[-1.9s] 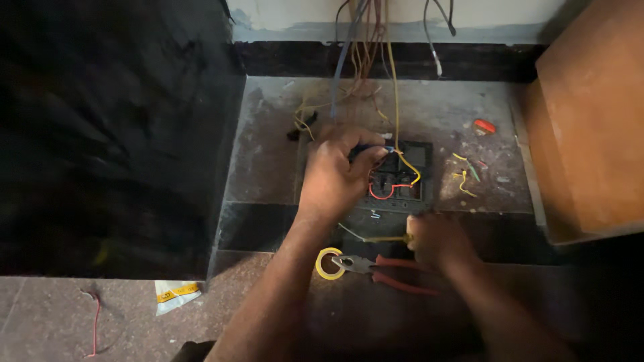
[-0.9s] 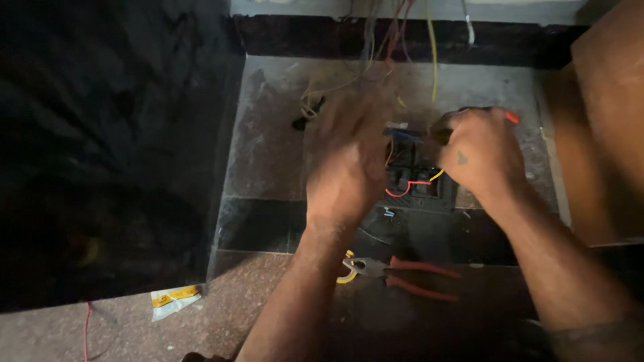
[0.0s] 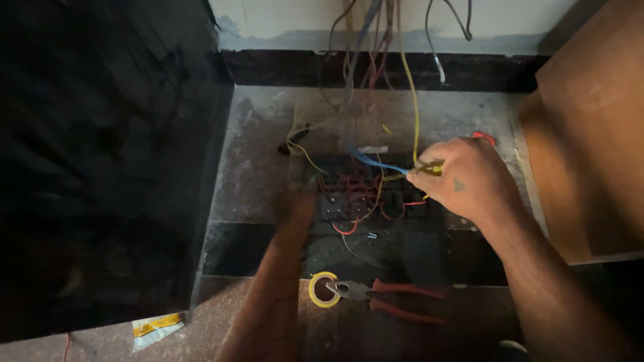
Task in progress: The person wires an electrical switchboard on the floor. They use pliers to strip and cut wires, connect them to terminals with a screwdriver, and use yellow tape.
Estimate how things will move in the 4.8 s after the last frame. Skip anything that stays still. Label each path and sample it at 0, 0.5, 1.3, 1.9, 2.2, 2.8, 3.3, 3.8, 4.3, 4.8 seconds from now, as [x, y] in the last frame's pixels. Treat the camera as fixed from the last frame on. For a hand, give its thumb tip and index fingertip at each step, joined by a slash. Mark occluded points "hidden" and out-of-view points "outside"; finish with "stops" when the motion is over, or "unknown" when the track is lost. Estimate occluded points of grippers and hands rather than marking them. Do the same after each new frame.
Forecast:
black switchboard: [370, 193] [379, 210] [374, 231] [367, 226] [368, 226] [363, 224] [360, 219] [362, 217] [362, 217] [357, 199]
yellow screwdriver: [421, 172] [483, 188] [449, 195] [444, 194] [442, 198] [439, 201] [436, 216] [440, 149] [427, 160] [423, 158]
bunch of blue wires: [368, 161] [415, 160] [409, 152] [409, 152] [409, 152] [409, 152] [409, 152] [414, 153] [420, 157] [417, 160]
left hand: [311, 182]/[301, 190] [324, 179]/[311, 145] [294, 192]/[286, 171] [296, 186]/[284, 164] [301, 189]/[301, 164] [303, 191]/[302, 165] [301, 188]/[301, 167] [305, 191]/[301, 167] [304, 193]/[299, 180] [320, 180]/[306, 165]
right hand: [411, 177]/[425, 165] [467, 187]/[480, 177] [447, 197]/[447, 189] [437, 197]/[441, 176] [431, 196]/[441, 190] [434, 205]/[442, 193] [448, 225]/[452, 209] [444, 165]/[457, 161] [412, 188]/[404, 184] [402, 186]/[399, 179]

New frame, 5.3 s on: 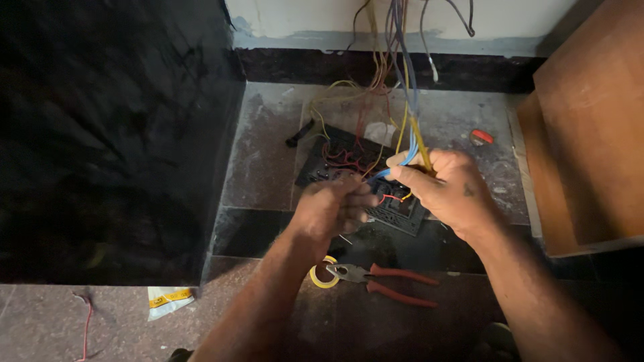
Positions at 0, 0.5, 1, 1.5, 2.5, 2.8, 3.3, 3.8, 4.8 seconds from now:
black switchboard: [362, 177] [362, 177] [354, 179] [366, 187] [377, 186] [376, 185] [387, 182] [398, 188] [390, 177]
yellow screwdriver: [423, 149] [421, 152] [428, 149] [421, 150] [425, 151] [422, 147] [464, 121] [471, 122] [473, 127]
bunch of blue wires: [413, 147] [410, 146] [419, 142] [419, 131] [421, 128] [420, 124] [457, 117] [469, 118] [469, 114]
left hand: [356, 179]/[365, 192] [366, 180]/[363, 181] [298, 153]/[292, 157] [315, 155]/[310, 148] [315, 154]/[332, 160] [317, 154]/[334, 157] [312, 150]/[332, 152] [311, 158]/[334, 163] [313, 158]/[333, 163]
right hand: [395, 171]/[391, 164] [399, 170]/[399, 164] [410, 164]/[416, 160] [414, 160]/[421, 167] [436, 160]/[440, 153] [432, 155]/[440, 156] [444, 144]/[446, 136] [451, 147]/[447, 142] [452, 149]/[450, 143]

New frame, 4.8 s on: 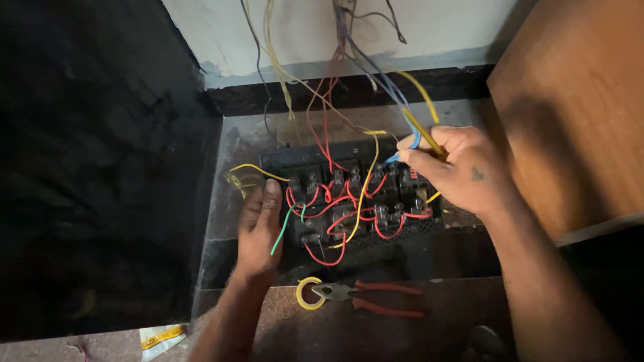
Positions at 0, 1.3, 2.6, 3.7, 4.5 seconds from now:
black switchboard: [350, 193] [343, 180] [336, 171] [334, 172] [330, 172]
yellow screwdriver: [423, 133] [455, 164] [428, 153] [423, 163] [422, 164]
bunch of blue wires: [411, 123] [385, 103] stops
left hand: [272, 184]/[294, 187] [268, 169]/[287, 182] [265, 168]/[277, 187] [274, 169]/[290, 175] [280, 169]/[287, 183]
right hand: [406, 157]/[404, 151] [468, 186]/[458, 159] [422, 161]/[432, 142] [408, 184]/[430, 158] [416, 170]/[430, 161]

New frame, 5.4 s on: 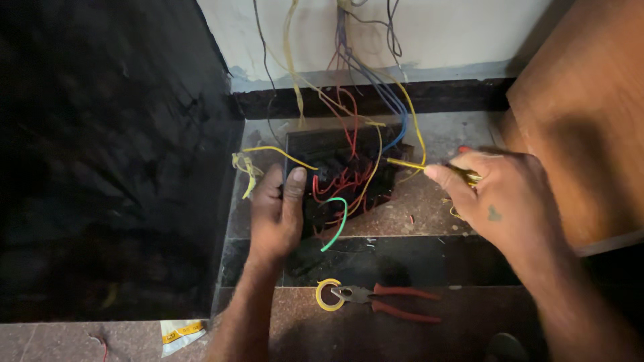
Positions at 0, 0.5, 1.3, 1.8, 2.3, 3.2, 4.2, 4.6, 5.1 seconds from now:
black switchboard: [342, 178] [320, 194] [314, 197] [313, 198] [317, 196] [318, 196] [315, 193] stops
yellow screwdriver: [431, 169] [401, 195] [392, 203] stops
left hand: [300, 174]/[304, 185] [281, 175]/[287, 180] [281, 177]/[283, 176] [278, 179]/[281, 177] [284, 178]/[283, 181] [287, 180]/[280, 188] [287, 175]/[283, 182] [280, 173]/[285, 176] [286, 176]/[288, 179]
right hand: [428, 171]/[449, 168] [395, 202]/[407, 189] [390, 208]/[396, 200] [384, 215]/[394, 203] [394, 216]/[405, 206] [395, 214]/[399, 204] [395, 209]/[399, 215] [388, 209]/[398, 199] [395, 205]/[397, 209]

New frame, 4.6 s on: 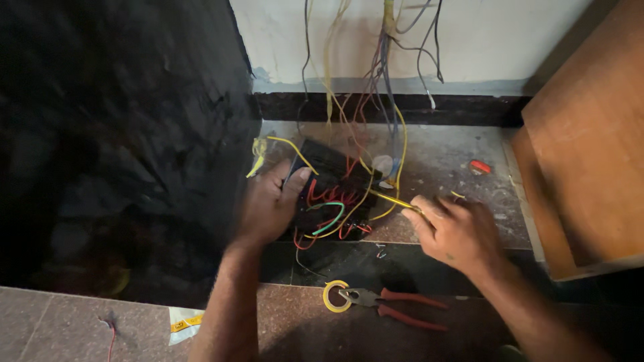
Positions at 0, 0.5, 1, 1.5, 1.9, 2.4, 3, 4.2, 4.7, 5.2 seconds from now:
left hand: [306, 170]/[309, 173] [312, 173]/[311, 176] [307, 169]/[307, 173] [305, 167]/[305, 169] [304, 166]/[304, 170] [304, 166]/[303, 169] [306, 167]/[301, 174] [306, 168]/[301, 175] [301, 167]/[299, 175] [302, 167]/[295, 175]

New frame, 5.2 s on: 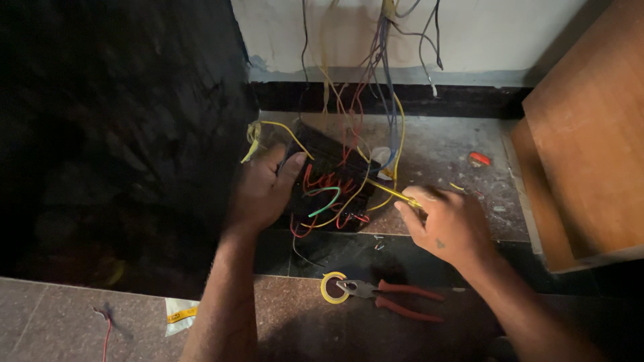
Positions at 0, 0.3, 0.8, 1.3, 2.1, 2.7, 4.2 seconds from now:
black switchboard: [328, 180] [329, 180] [329, 180] [346, 178] [351, 181] stops
yellow screwdriver: [404, 198] [404, 196] [403, 196] [424, 184] [425, 186] [423, 187] [427, 184]
left hand: [301, 156]/[294, 165] [304, 156]/[292, 168] [302, 157]/[303, 163] [315, 155]/[318, 163] [324, 154]/[321, 158] stops
right hand: [399, 205]/[405, 193] [402, 205]/[409, 194] [401, 204]/[410, 194] [420, 196]/[429, 180] [432, 202]/[437, 187] [427, 205]/[432, 185] [425, 186]/[434, 181]

